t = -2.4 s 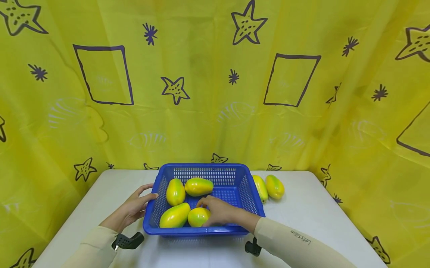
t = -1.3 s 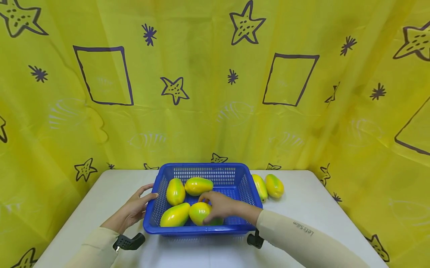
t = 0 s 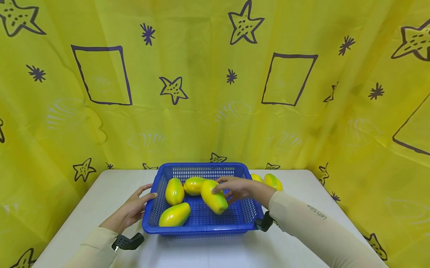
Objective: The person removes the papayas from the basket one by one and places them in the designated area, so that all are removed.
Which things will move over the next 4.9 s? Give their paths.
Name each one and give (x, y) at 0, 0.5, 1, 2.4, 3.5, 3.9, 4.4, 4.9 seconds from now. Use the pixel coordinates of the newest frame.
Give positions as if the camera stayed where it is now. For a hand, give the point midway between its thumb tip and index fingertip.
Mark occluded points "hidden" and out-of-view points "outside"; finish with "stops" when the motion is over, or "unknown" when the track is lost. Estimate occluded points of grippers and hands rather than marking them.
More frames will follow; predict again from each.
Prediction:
yellow-green papaya: (214, 197) (217, 190) (225, 184) (248, 174) (276, 170) (282, 170) (289, 173) (290, 178)
right hand: (216, 190) (220, 184) (229, 178) (253, 169) (284, 166) (291, 166) (298, 169) (299, 175)

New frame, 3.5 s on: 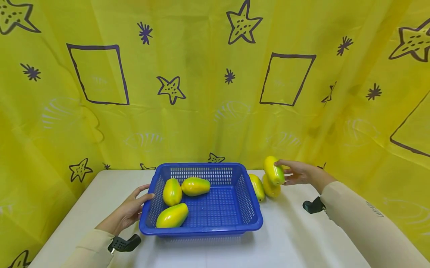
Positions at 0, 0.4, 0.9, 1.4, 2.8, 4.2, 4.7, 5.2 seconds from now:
yellow-green papaya: (274, 170) (281, 171) (287, 173) (289, 179) (290, 189) stops
right hand: (282, 166) (289, 166) (296, 170) (297, 175) (300, 185) (235, 153) (210, 167) (200, 176)

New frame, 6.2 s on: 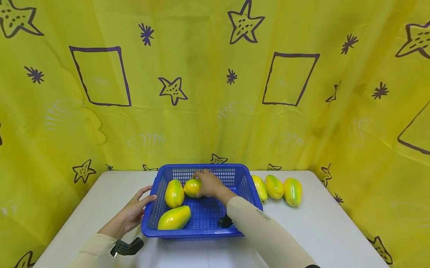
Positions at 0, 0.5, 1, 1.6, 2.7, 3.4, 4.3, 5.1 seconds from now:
yellow-green papaya: (196, 188) (196, 188) (196, 187) (196, 188) (201, 187) (208, 186) (219, 187) (234, 189)
right hand: (197, 188) (197, 188) (197, 188) (197, 188) (203, 187) (210, 186) (221, 183) (239, 183)

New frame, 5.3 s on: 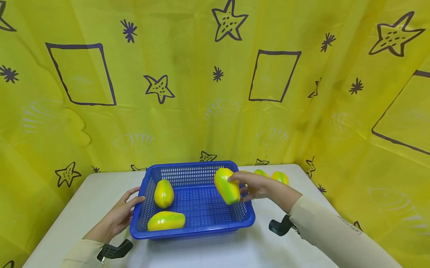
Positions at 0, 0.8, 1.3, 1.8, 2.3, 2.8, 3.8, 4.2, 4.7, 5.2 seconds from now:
yellow-green papaya: (227, 186) (246, 188) (254, 192) (260, 197) (261, 203) (261, 208) (260, 211) stops
right hand: (233, 179) (253, 181) (261, 187) (266, 191) (268, 198) (267, 202) (266, 205) (266, 206) (266, 203) (259, 180)

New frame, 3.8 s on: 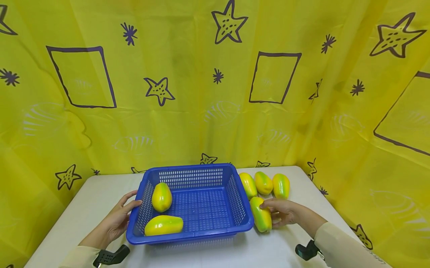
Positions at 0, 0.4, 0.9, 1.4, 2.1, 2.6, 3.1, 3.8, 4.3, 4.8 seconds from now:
right hand: (267, 208) (267, 209) (267, 206) (260, 183) (200, 191) (175, 208) (163, 218) (162, 225) stops

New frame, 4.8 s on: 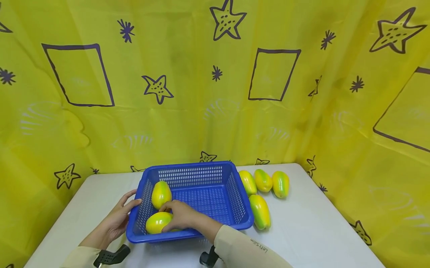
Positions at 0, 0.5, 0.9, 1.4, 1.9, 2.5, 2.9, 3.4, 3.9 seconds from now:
yellow-green papaya: (163, 223) (163, 221) (164, 220) (166, 216) (169, 211) (183, 204) (189, 203) (203, 201) (215, 200)
right hand: (163, 224) (164, 221) (164, 220) (168, 214) (173, 207) (188, 198) (196, 196) (210, 192) (222, 192)

